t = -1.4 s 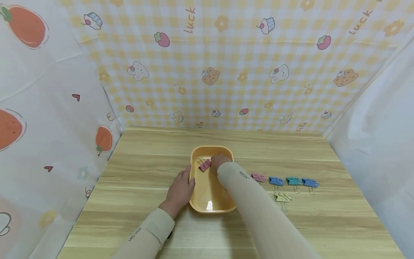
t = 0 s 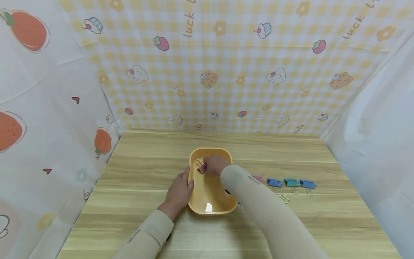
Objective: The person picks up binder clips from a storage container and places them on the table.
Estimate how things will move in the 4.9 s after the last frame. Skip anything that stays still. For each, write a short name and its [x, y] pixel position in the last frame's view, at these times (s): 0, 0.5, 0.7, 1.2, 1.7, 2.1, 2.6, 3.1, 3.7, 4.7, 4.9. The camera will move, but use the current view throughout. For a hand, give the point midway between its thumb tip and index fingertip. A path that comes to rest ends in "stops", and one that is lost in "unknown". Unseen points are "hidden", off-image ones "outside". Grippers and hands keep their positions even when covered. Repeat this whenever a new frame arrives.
blue binder clip: hidden [203, 167] [202, 166] [204, 165] [211, 162] [219, 160] [232, 158] [242, 161] [256, 166] [270, 172] [274, 175]
right hand: [204, 171] [198, 169] [198, 169] [201, 168] [207, 164] [214, 161] [226, 159] [238, 163] [251, 167] [265, 175] [269, 177]

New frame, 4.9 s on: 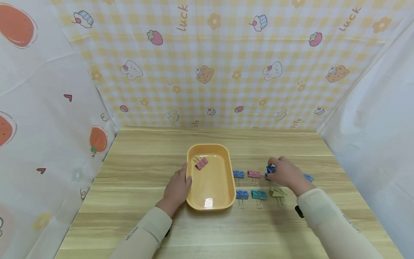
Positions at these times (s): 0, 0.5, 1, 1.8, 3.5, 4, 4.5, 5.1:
blue binder clip: [271, 170] [281, 173] [287, 176] [293, 183] hidden hidden [290, 189] [294, 193]
right hand: [266, 172] [277, 177] [285, 180] [290, 187] unknown

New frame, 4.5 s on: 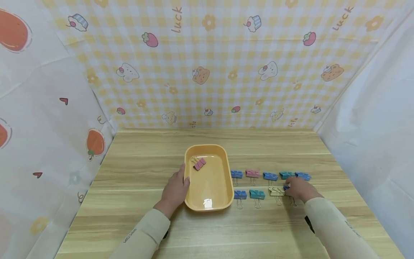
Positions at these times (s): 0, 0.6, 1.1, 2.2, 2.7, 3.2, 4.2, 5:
right hand: [285, 189] [284, 184] [276, 176] [249, 157] [234, 154] [219, 154] [201, 157] [196, 165]

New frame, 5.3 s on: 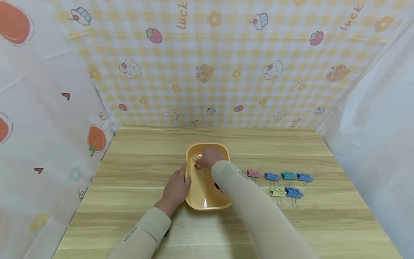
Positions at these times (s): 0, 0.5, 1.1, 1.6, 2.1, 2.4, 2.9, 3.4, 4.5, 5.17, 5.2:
pink binder clip: [199, 165] [197, 165] [198, 164] [197, 164] [196, 164] [197, 164] [198, 164] [200, 163] [207, 159] [216, 159] [217, 159]
right hand: [198, 166] [196, 167] [196, 168] [196, 169] [196, 168] [197, 168] [199, 165] [199, 165] [203, 161] [213, 161] [213, 161]

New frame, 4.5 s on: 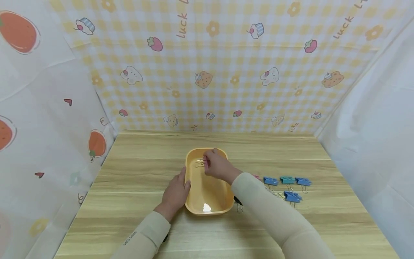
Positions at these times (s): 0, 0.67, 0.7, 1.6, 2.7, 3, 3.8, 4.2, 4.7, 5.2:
pink binder clip: [206, 163] [215, 163] [216, 163] [238, 165] [272, 171] [282, 174] [299, 183] [302, 185] [306, 189] [310, 192]
right hand: [202, 165] [212, 164] [212, 164] [233, 165] [269, 170] [279, 174] [296, 184] [299, 187] [305, 189] [309, 193]

